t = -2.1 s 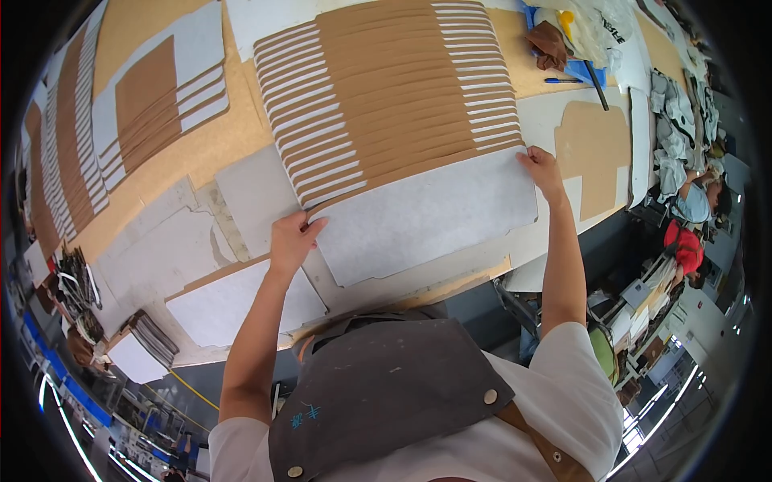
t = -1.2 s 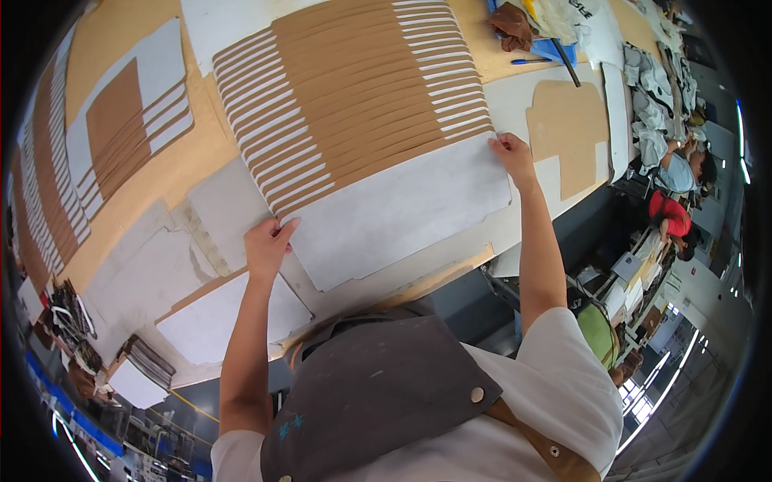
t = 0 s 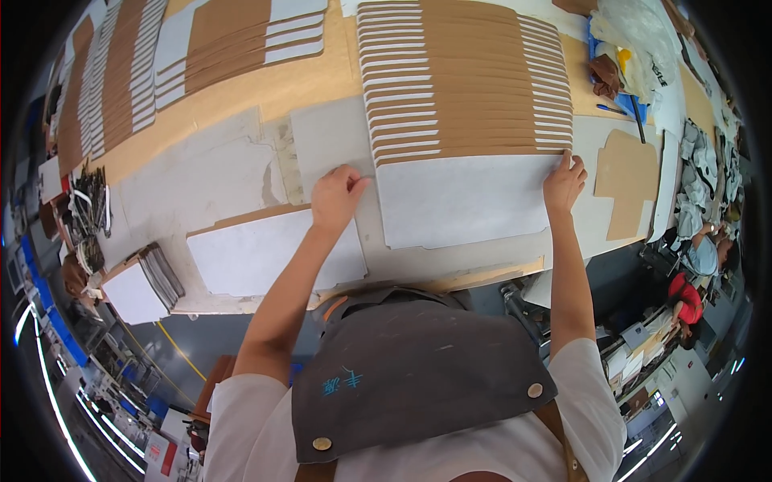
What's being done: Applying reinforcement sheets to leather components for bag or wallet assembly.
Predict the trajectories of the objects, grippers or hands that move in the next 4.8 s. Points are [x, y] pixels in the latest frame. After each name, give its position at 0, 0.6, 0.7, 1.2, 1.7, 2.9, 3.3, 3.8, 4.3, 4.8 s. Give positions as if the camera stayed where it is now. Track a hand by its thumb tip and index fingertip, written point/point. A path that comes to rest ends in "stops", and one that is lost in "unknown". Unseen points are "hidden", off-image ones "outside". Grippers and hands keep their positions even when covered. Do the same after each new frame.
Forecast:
white-backed tan leather panel: [268, 251] [266, 255] [265, 255] [389, 240] [484, 207] [491, 211] [489, 203] stops
left hand: [364, 184]/[353, 183] [333, 216]/[331, 210] [329, 221]/[325, 216] [279, 239]/[269, 235] [392, 185]/[376, 186] [392, 189]/[378, 195] [387, 184]/[373, 190] [386, 180]/[373, 188] [382, 180]/[370, 188] [377, 181]/[367, 188]
right hand: [556, 169]/[564, 150] [352, 218]/[347, 204] [349, 223]/[347, 215] [494, 203]/[491, 199] [564, 164]/[563, 165] stops

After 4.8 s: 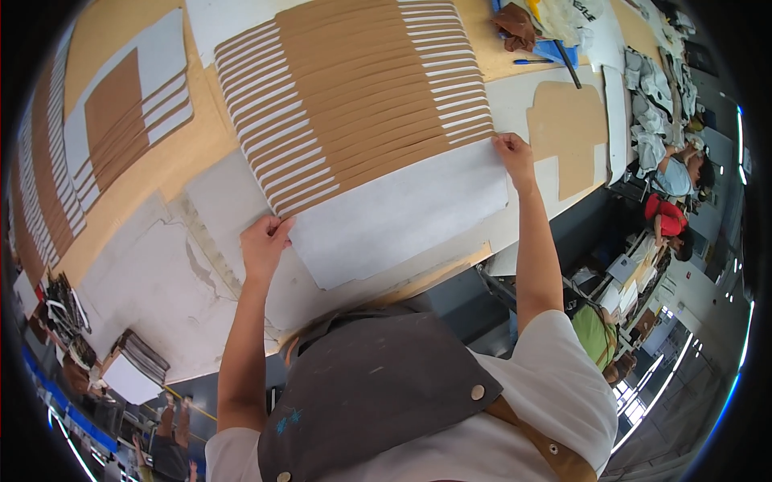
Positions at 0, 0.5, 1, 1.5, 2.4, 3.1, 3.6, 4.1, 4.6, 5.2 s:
small stack of white-backed leather panels: hidden hidden hidden hidden hidden [135, 387] [210, 333] [224, 310] [210, 317] [210, 317]
left hand: [291, 220]/[285, 229] [296, 218]/[290, 225] [296, 210]/[287, 221] [233, 255]/[229, 256] [125, 335]/[124, 334] [122, 376]/[113, 367] [165, 340]/[156, 336] [223, 298]/[211, 279] [305, 227]/[306, 202] [307, 229]/[315, 205]
right hand: [495, 138]/[496, 140] [499, 137]/[499, 139] [498, 140]/[501, 125] [435, 150]/[448, 125] [171, 326]/[154, 318] [143, 379]/[144, 372] [247, 305]/[247, 291] [306, 263]/[304, 247] [464, 160]/[475, 137] [461, 161]/[477, 137]

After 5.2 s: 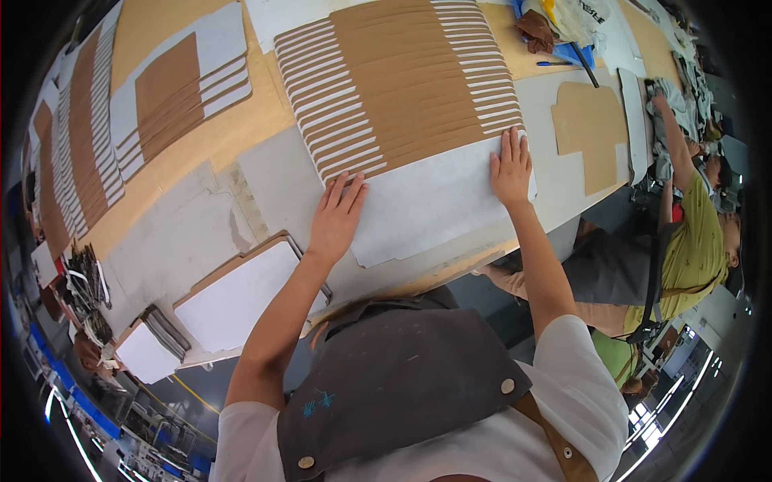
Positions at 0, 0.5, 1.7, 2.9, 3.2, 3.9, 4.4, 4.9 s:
white-backed tan leather panel: hidden [240, 297] [451, 202] [444, 200] stops
left hand: [351, 210]/[361, 186] [271, 253]/[269, 237] [353, 207]/[346, 210] [339, 208]/[332, 217] [339, 207]/[332, 216] [347, 205]/[339, 211] stops
right hand: [494, 155]/[508, 132] [328, 245]/[317, 226] [530, 139]/[527, 141] [526, 142]/[527, 147] [523, 142]/[526, 145] stops

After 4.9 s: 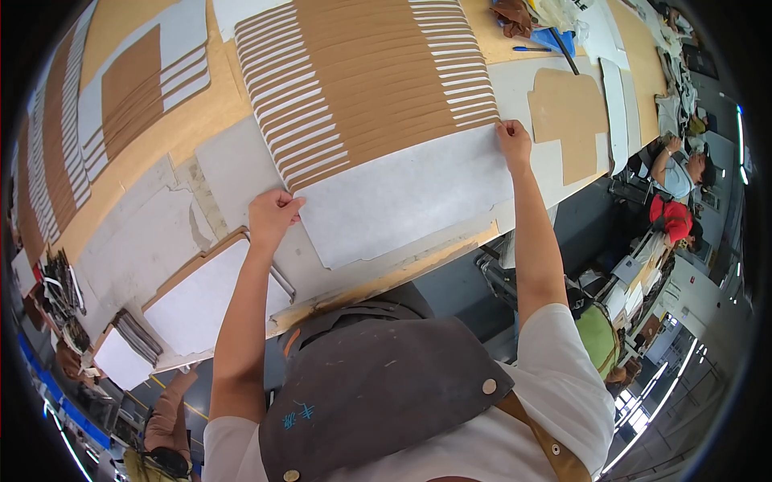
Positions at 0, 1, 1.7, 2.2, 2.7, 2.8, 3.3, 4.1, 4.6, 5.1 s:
white-backed tan leather panel: [408, 194] [390, 202] [390, 202] [390, 202] [390, 202] [390, 202] [390, 202] [390, 202] [390, 202] hidden
white-backed tan leather panel: hidden [211, 297] [211, 297] [208, 299] [211, 298] [210, 298] [210, 300] [232, 300] [412, 227] [413, 200]
left hand: [302, 199]/[295, 205] [288, 213]/[278, 206] [250, 240]/[244, 230] [245, 244]/[238, 232] [247, 248]/[240, 241] [245, 251]/[239, 244] [239, 258]/[234, 254] [184, 295]/[175, 276] [299, 248]/[288, 256] [310, 213]/[302, 228]
right hand: [497, 123]/[499, 127] [400, 161]/[397, 134] [264, 244]/[252, 226] [267, 240]/[254, 223] [257, 242]/[263, 236] [257, 243]/[264, 238] [251, 250]/[264, 244] [272, 267]/[276, 256] [503, 162]/[501, 152] [500, 138]/[501, 143]

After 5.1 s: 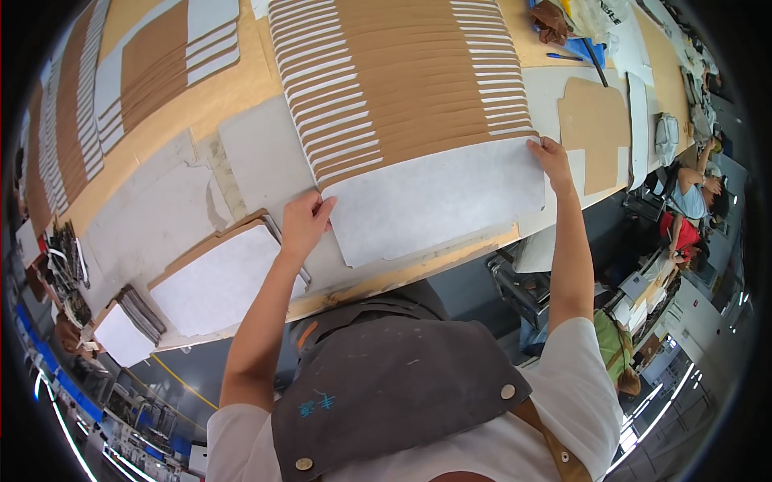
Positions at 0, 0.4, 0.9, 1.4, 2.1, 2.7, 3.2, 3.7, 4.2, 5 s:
white-backed tan leather panel: [439, 196] [439, 197] [440, 195] [445, 196] [444, 198] [444, 196] [428, 199] [416, 209] [416, 209] hidden
white-backed tan leather panel: [221, 277] [221, 277] [221, 277] [221, 277] [221, 277] [221, 277] [221, 277] [221, 277] [223, 284] [445, 202]
left hand: [335, 200]/[325, 214] [330, 200]/[319, 216] [328, 199]/[319, 215] [333, 198]/[324, 212] [336, 200]/[325, 213] [333, 199]/[322, 212] [327, 204]/[314, 206] [258, 238]/[249, 222] [242, 252]/[234, 243] [346, 191]/[334, 198]
right hand: [528, 143]/[529, 148] [529, 140]/[530, 143] [528, 139]/[528, 143] [530, 138]/[531, 141] [531, 138]/[533, 142] [528, 137]/[530, 142] [522, 149]/[528, 128] [386, 170]/[394, 138] [267, 254]/[265, 248] [534, 150]/[530, 151]

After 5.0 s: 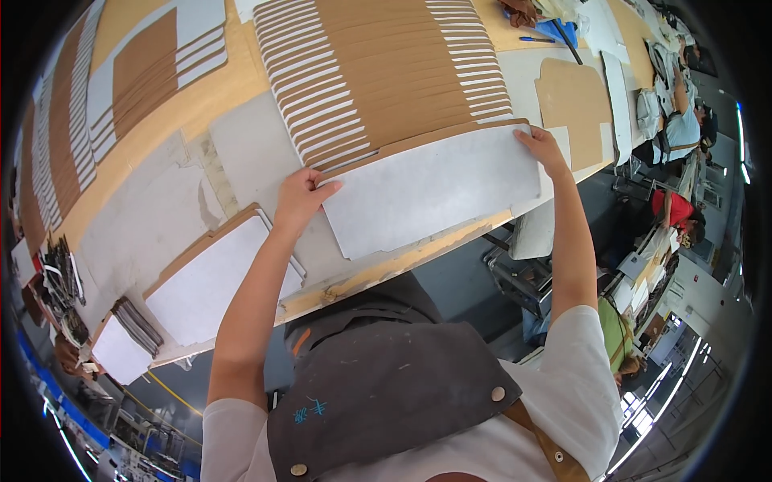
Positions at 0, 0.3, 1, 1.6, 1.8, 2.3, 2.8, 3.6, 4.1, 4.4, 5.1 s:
white-backed tan leather panel: [434, 187] [439, 193] [431, 191] [431, 187] [432, 186] [427, 186] [422, 193] [402, 200] stops
white-backed tan leather panel: [214, 277] [214, 277] [214, 277] [214, 277] [214, 277] [214, 277] [214, 277] [214, 277] [218, 289] [216, 290] [258, 281]
left hand: [336, 183]/[325, 191] [330, 197]/[321, 210] [323, 196]/[315, 208] [322, 196]/[313, 209] [323, 195]/[313, 209] [323, 196]/[314, 207] [331, 189]/[324, 202] [255, 221]/[251, 211] [246, 244]/[238, 237] [245, 245]/[238, 243] [190, 285]/[182, 274]
right hand: [517, 131]/[513, 134] [511, 126]/[510, 131] [514, 130]/[514, 134] [510, 128]/[512, 132] [511, 128]/[514, 131] [511, 126]/[513, 127] [516, 126]/[519, 126] [277, 230]/[264, 211] [261, 240]/[272, 237] [257, 245]/[270, 238] [317, 231]/[319, 226]

